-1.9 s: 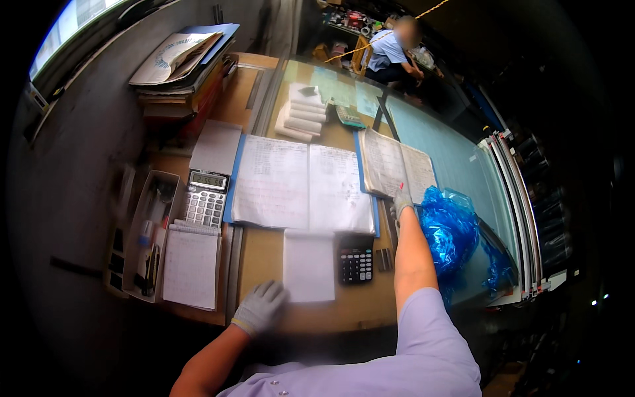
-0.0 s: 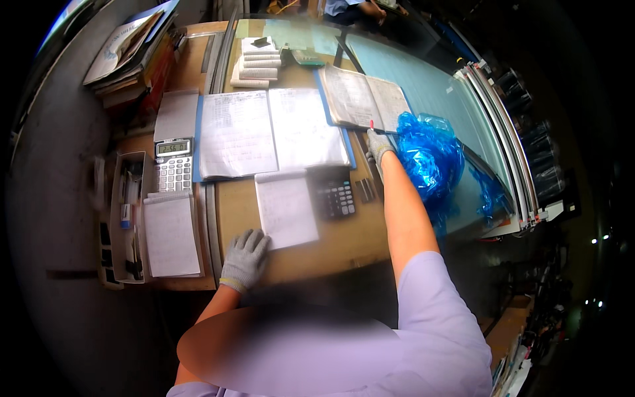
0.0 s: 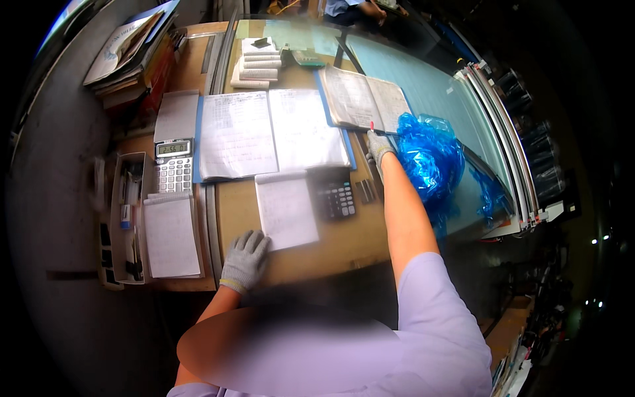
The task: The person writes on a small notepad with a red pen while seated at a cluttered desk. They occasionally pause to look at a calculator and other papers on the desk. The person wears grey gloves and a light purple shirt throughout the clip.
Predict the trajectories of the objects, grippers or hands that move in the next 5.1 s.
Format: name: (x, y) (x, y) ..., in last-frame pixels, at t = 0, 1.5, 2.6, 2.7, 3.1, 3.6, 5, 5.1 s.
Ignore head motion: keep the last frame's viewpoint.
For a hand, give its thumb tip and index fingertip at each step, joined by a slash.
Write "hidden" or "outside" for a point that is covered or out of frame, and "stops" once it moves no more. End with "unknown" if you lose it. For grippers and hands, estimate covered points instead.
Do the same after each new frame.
red and white pen: (372, 128) (317, 217) (324, 234) (322, 245) (307, 243) (306, 238) (297, 241) (297, 240)
right hand: (366, 128)/(367, 141) (317, 221)/(319, 235) (309, 238)/(302, 238) (303, 247)/(300, 245) (289, 236)/(289, 236) (289, 232)/(289, 232) (277, 237)/(281, 239) (277, 237)/(281, 239)

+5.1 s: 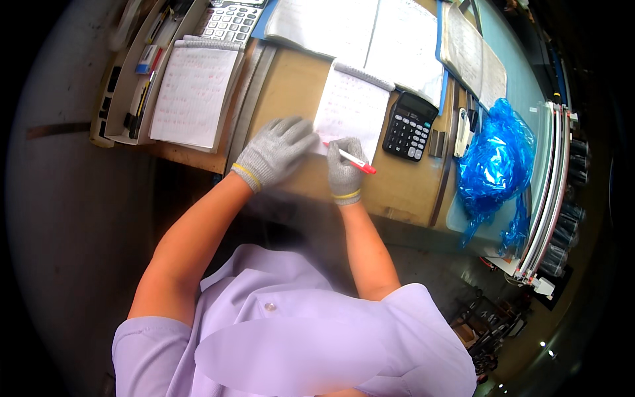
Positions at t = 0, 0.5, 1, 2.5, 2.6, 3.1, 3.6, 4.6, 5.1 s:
red and white pen: (350, 158) (345, 157) (341, 159) (347, 160) (347, 159) (354, 160) (374, 165) (385, 160) (364, 135)
right hand: (330, 143)/(333, 147) (328, 141)/(333, 146) (327, 141)/(329, 145) (330, 144)/(336, 151) (331, 143)/(337, 151) (338, 143)/(341, 150) (365, 147)/(369, 146) (376, 145)/(376, 144) (351, 118)/(356, 112)

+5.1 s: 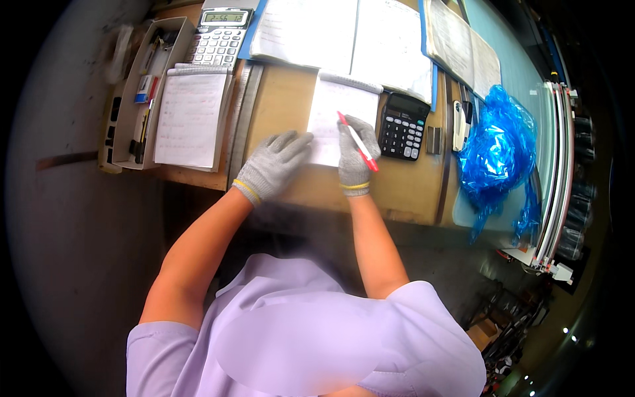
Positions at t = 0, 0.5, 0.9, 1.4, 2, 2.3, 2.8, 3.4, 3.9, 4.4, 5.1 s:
red and white pen: (357, 141) (356, 150) (356, 154) (348, 151) (347, 149) (345, 151) (427, 194) (428, 185) stops
left hand: (294, 168)/(307, 148) (296, 167)/(307, 147) (296, 166)/(306, 147) (297, 167)/(306, 147) (296, 166)/(305, 147) (295, 167)/(304, 147) (291, 160)/(297, 131) (286, 147)/(283, 119) stops
right hand: (342, 127)/(347, 120) (335, 138)/(337, 139) (337, 141)/(338, 142) (344, 142)/(344, 126) (344, 137)/(341, 125) (345, 137)/(339, 127) (425, 184)/(430, 188) (430, 178)/(433, 185) stops

